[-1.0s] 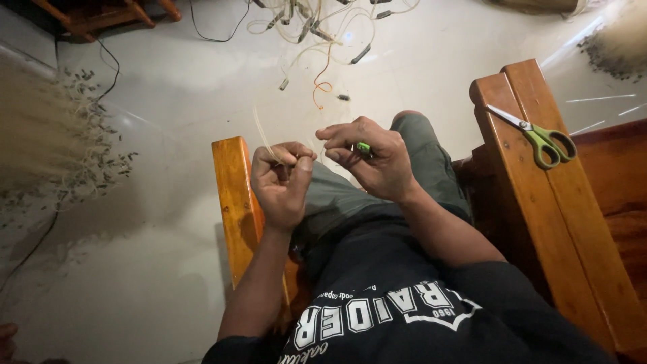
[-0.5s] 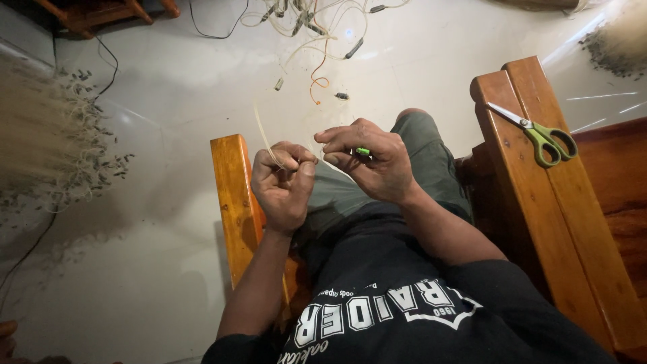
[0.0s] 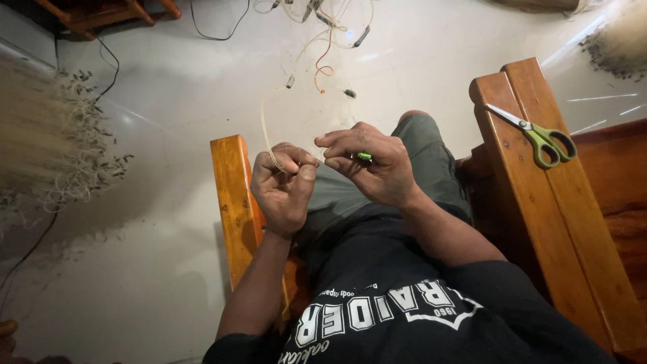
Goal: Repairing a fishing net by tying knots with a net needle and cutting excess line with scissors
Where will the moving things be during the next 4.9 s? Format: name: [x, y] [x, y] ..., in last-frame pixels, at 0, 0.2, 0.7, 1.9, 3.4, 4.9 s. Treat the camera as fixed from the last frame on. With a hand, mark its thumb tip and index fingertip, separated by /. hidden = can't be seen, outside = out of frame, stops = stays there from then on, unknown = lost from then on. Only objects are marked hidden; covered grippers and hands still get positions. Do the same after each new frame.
green net needle: [364, 157] [364, 157] [369, 173] [321, 155] [310, 157] [321, 160]
clear fishing net with weighted line: [308, 69] [309, 68] [311, 69] [311, 72] [305, 75] [295, 71]
left hand: [310, 165]/[296, 171] [310, 167]/[295, 172] [308, 165]/[289, 176] [314, 167]/[293, 174] [290, 160]/[266, 171] [303, 154]/[279, 164]
right hand: [323, 160]/[326, 157] [323, 161]/[326, 159] [351, 200]/[324, 158] [326, 154]/[326, 139] [318, 161]/[313, 150] [312, 167]/[323, 175]

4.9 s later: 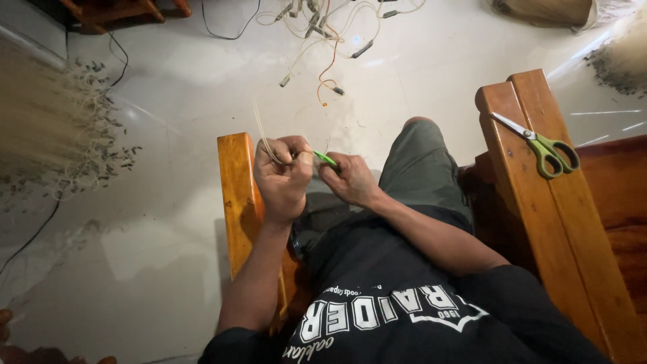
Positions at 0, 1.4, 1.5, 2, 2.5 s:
green net needle: [328, 160] [322, 127] [314, 132] [301, 173] [375, 149]
clear fishing net with weighted line: [308, 71] [281, 65] [284, 63] [302, 59] [291, 63]
left hand: [311, 152]/[288, 161] [255, 151]/[250, 163] [259, 150]/[253, 161] [288, 150]/[279, 160] [273, 152]/[267, 159]
right hand: [318, 167]/[328, 175] [297, 135]/[299, 127] [295, 138]/[296, 127] [303, 186]/[290, 159] [368, 167]/[361, 146]

